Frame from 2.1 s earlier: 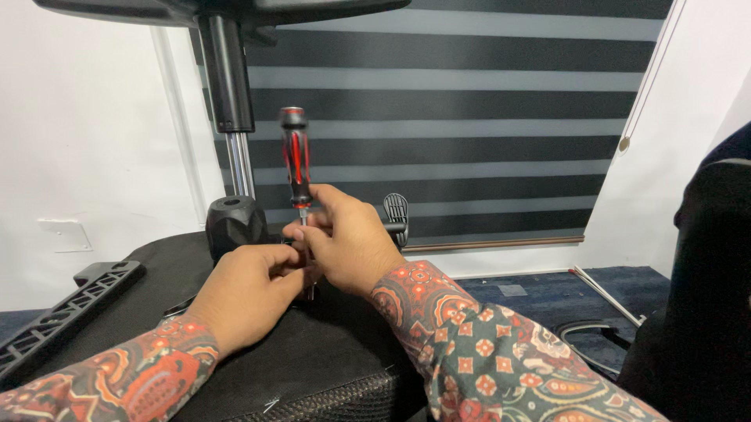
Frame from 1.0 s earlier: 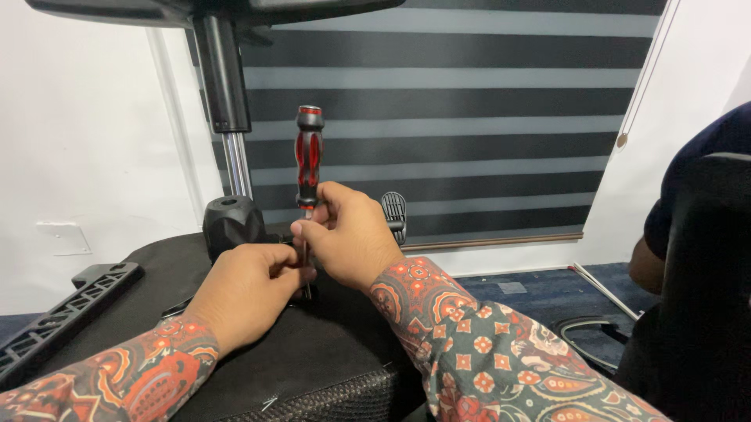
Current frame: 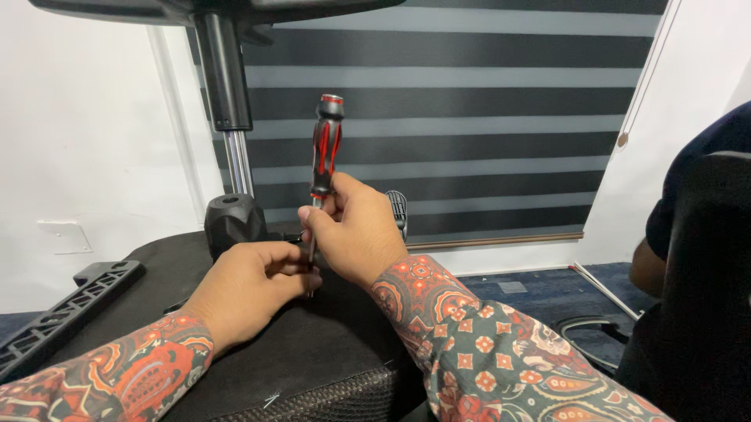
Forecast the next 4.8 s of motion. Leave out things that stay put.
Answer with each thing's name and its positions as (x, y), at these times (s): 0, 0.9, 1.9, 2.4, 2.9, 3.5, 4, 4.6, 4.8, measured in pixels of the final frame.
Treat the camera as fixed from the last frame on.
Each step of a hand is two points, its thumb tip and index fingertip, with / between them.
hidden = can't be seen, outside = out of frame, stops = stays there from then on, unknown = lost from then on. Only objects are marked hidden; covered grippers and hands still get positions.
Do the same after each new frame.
red and black screwdriver: (322, 185) (307, 189) (304, 188) (301, 188) (303, 188) (289, 192) (301, 192) (309, 193) (314, 184)
left hand: (317, 278)/(319, 270) (316, 277)/(309, 276) (319, 268)/(300, 278) (315, 267)/(299, 274) (317, 263)/(307, 279) (315, 259)/(312, 276) (316, 261)/(300, 283) (317, 285)/(314, 274) (314, 285)/(302, 279)
right hand: (303, 210)/(313, 209) (295, 221)/(310, 205) (298, 226)/(308, 182) (297, 224)/(301, 197) (294, 227)/(302, 198) (291, 232)/(303, 192) (297, 230)/(300, 197) (296, 228)/(306, 218) (299, 219)/(307, 208)

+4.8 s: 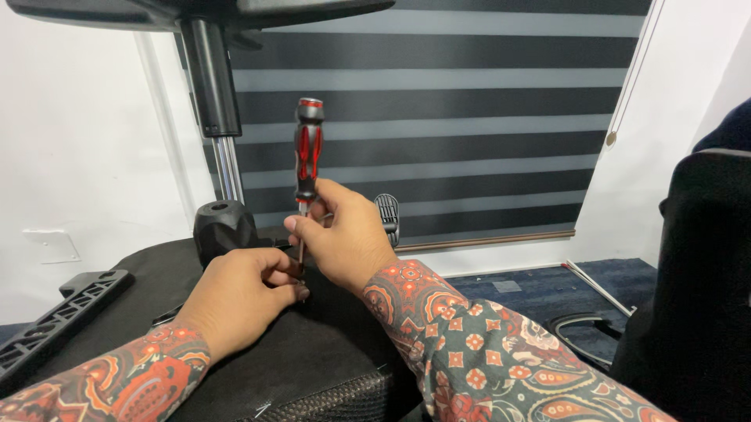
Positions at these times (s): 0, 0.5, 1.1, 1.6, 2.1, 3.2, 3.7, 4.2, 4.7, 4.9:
red and black screwdriver: (305, 188) (304, 192) (303, 195) (312, 197) (305, 197) (289, 195) (296, 196) stops
left hand: (307, 290)/(295, 283) (306, 289)/(298, 284) (308, 287)/(297, 289) (307, 285)/(301, 282) (306, 276)/(300, 287) (312, 277)/(297, 290) (304, 271)/(291, 287) (304, 270)/(284, 285) (302, 275)/(293, 287) (300, 275)/(291, 287)
right hand: (291, 223)/(299, 211) (291, 227)/(296, 208) (291, 230)/(296, 213) (301, 225)/(295, 211) (285, 230)/(308, 236) (285, 239)/(298, 213) (293, 239)/(304, 236) (284, 236)/(297, 238) (285, 236)/(310, 246) (285, 236)/(311, 248)

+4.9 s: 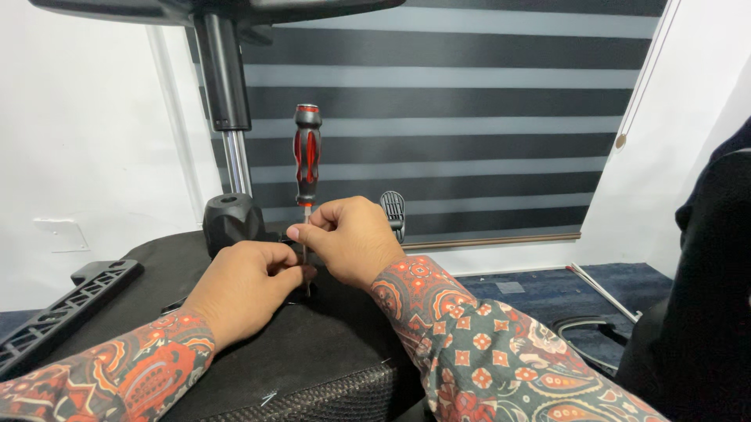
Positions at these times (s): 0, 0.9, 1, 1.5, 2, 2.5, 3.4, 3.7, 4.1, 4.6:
red and black screwdriver: (306, 192) (306, 190) (309, 191) (315, 192) (296, 192) (323, 193) (305, 194) (304, 192) (297, 192) (299, 189)
left hand: (305, 270)/(296, 281) (311, 269)/(305, 271) (313, 269)/(308, 267) (311, 272)/(296, 277) (317, 275)/(308, 271) (315, 277)/(311, 275) (313, 275)/(312, 267) (313, 273)/(303, 273) (305, 273)/(307, 270) (314, 265)/(314, 262)
right hand: (291, 231)/(316, 243) (291, 225)/(311, 242) (286, 214)/(312, 216) (311, 121)/(310, 147) (304, 115)/(275, 164) (326, 101)/(307, 136) (311, 96)/(287, 143) (307, 105)/(289, 146) (282, 115)/(273, 163) (270, 154)/(282, 177)

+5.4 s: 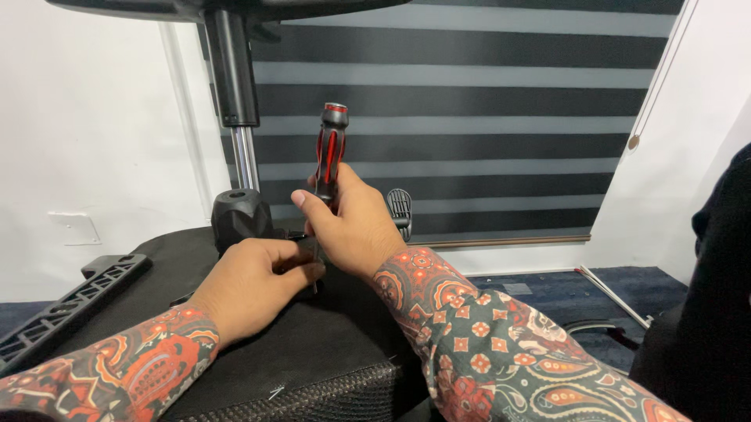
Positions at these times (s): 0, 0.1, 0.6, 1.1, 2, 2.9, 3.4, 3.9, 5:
red and black screwdriver: (325, 190) (323, 190) (325, 191) (325, 191) (311, 189) (307, 193) (308, 192) (303, 191) (301, 192)
left hand: (321, 269)/(317, 272) (320, 276)/(321, 268) (317, 278)/(314, 282) (315, 273)/(309, 276) (318, 269)/(308, 284) (309, 260)/(304, 280) (312, 262)/(305, 279) (319, 265)/(307, 281) (308, 270)/(295, 282)
right hand: (297, 196)/(313, 191) (295, 197)/(314, 190) (299, 193)/(317, 190) (300, 194)/(318, 190) (298, 221)/(319, 206) (296, 231)/(311, 205) (296, 235)/(308, 210) (300, 232)/(301, 195) (299, 231)/(303, 209)

